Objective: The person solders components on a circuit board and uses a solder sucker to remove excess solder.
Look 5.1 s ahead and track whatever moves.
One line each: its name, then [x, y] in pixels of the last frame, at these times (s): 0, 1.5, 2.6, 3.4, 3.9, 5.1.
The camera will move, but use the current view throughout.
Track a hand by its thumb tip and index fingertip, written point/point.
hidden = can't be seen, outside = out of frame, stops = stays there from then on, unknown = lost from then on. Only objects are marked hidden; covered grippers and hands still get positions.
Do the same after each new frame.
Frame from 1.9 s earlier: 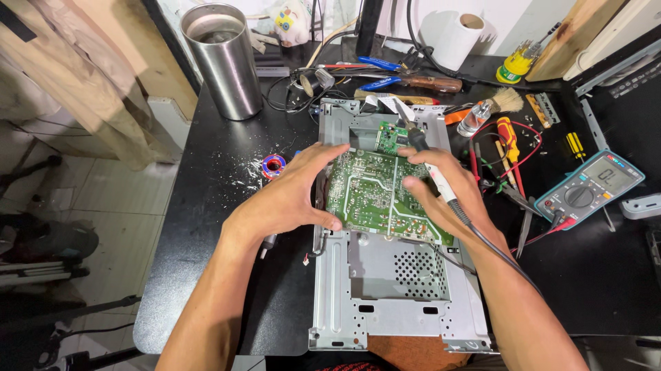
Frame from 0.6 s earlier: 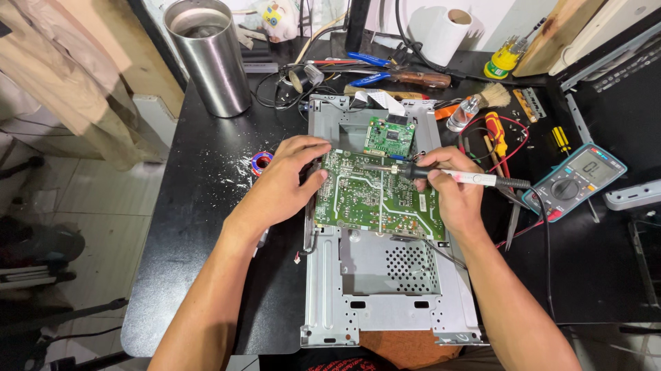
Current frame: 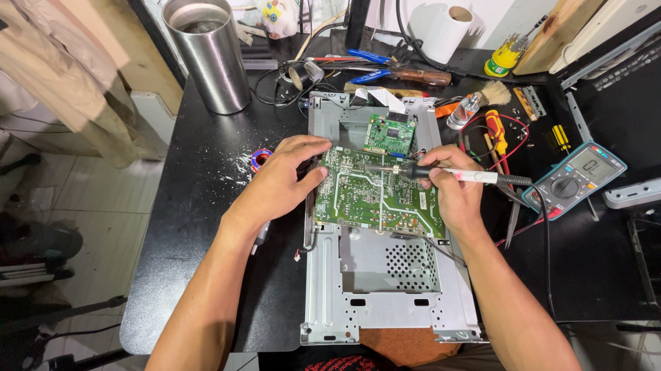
left hand: [327, 173]/[329, 145] [327, 175]/[332, 146] [328, 175]/[333, 146] [327, 175]/[333, 147] [326, 175]/[332, 147] [323, 207]/[332, 147]

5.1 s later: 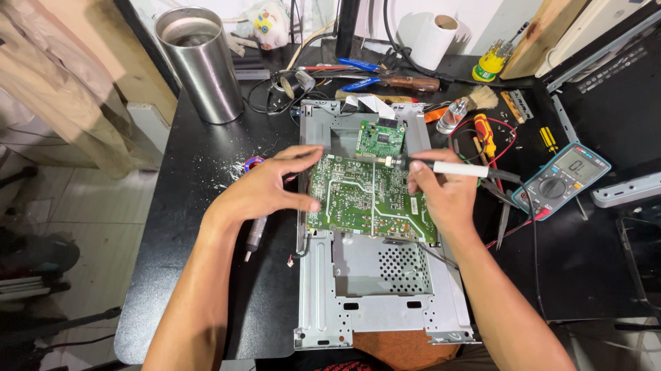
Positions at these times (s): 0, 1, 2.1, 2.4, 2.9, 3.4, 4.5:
white-handled soldering iron: [421, 165] [422, 176] [424, 178] [421, 180] [420, 180] [423, 181] [459, 156]
left hand: [315, 213]/[322, 154] [318, 218]/[325, 155] [316, 219]/[324, 157] [316, 218]/[325, 157] [318, 217]/[327, 158] [315, 218]/[325, 157] [319, 198]/[328, 147]
right hand: [416, 164]/[416, 158] [406, 176]/[410, 170] [410, 175]/[412, 172] [405, 179]/[409, 173] [407, 178]/[407, 172] [410, 177]/[413, 174] [450, 156]/[457, 142]

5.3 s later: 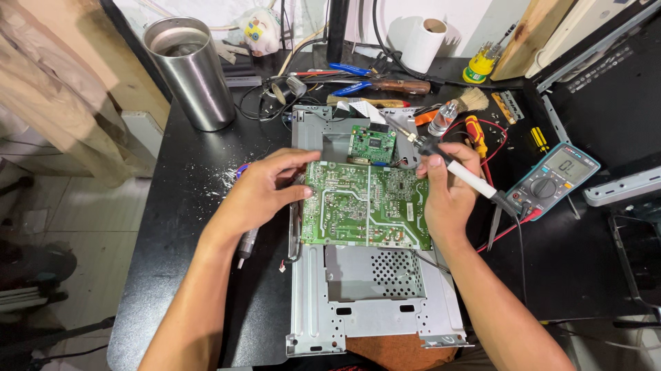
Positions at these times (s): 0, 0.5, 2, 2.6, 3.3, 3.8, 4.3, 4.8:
white-handled soldering iron: [446, 160] [432, 157] [410, 134] [404, 135] stops
red and blue solder spool: [242, 170] hidden [293, 175] [303, 178] [307, 181] [308, 182] [309, 183] [303, 179]
left hand: [311, 195]/[319, 156] [290, 161]/[298, 142] [310, 179]/[309, 174] [319, 184]/[319, 170] [322, 190]/[322, 175] [323, 191]/[324, 177] [323, 192]/[324, 177] [320, 187]/[319, 174]
right hand: [433, 158]/[444, 149] [417, 160]/[424, 147] [410, 126]/[402, 135] [402, 128]/[395, 137] stops

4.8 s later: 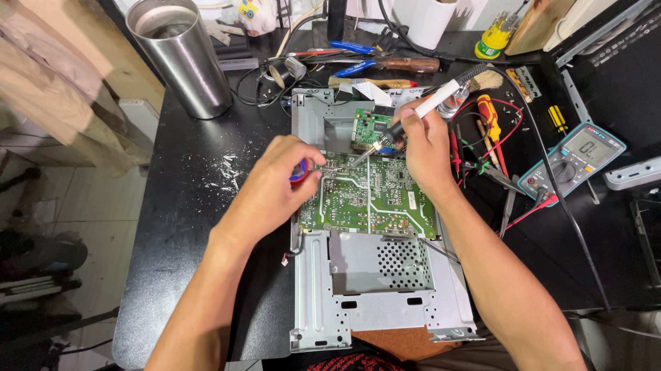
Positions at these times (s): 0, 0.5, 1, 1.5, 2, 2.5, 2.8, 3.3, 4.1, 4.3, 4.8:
red and blue solder spool: [299, 170] [239, 138] [256, 147] stops
blue and silver solder sucker: [256, 203] [256, 203] [256, 203] [249, 193] [233, 116] [271, 161] [288, 178] [256, 168] [279, 176] [292, 182] [311, 190]
left hand: [320, 177]/[319, 162] [245, 147]/[249, 123] [264, 158]/[258, 134] [265, 179]/[252, 158] [232, 129]/[220, 91] [275, 168]/[262, 142] [296, 188]/[287, 165] [265, 172]/[248, 151] [290, 182]/[276, 159] [300, 191]/[288, 168] [319, 198]/[310, 178]

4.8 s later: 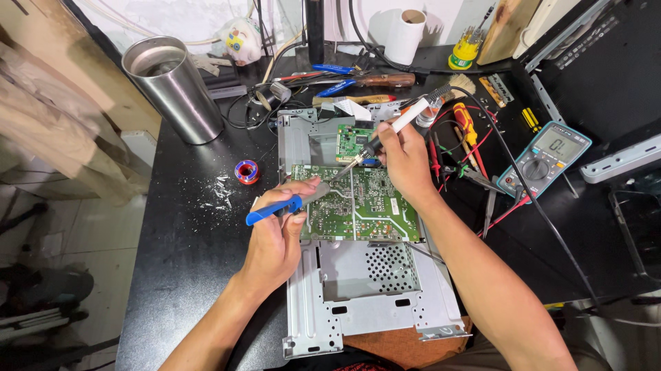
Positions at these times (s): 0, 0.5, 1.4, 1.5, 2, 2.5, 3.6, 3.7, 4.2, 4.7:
blue and silver solder sucker: [292, 204] [299, 207] [305, 210] [299, 207] [160, 185] [149, 189] [221, 181] [238, 179] [260, 195] hidden
left hand: [304, 212]/[293, 194] [310, 212]/[303, 199] [317, 213]/[314, 201] [314, 210]/[310, 198] [153, 193]/[161, 170] [86, 197]/[161, 194] [226, 170]/[235, 159] [249, 179]/[243, 170] [267, 211]/[249, 189] [299, 230]/[268, 160]
right hand: [383, 126]/[378, 138] [383, 126]/[377, 137] [383, 126]/[378, 137] [386, 127]/[380, 138] [401, 120]/[393, 130] [400, 123]/[394, 133] [390, 131]/[386, 143] [389, 132]/[386, 144] [386, 132]/[383, 145] [383, 132]/[380, 145]

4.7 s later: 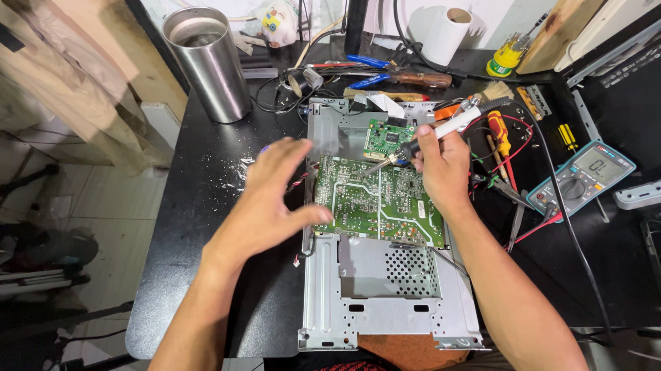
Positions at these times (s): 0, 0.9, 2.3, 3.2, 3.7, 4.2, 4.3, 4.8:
blue and silver solder sucker: hidden hidden hidden [282, 213] [273, 200] [228, 136] [255, 145] [305, 171]
left hand: [329, 218]/[305, 142] [344, 243]/[332, 156] [344, 244]/[333, 155] [272, 185]/[283, 172] [277, 204]/[273, 172] [236, 141]/[207, 111] [266, 150]/[228, 109] [315, 178]/[296, 149]

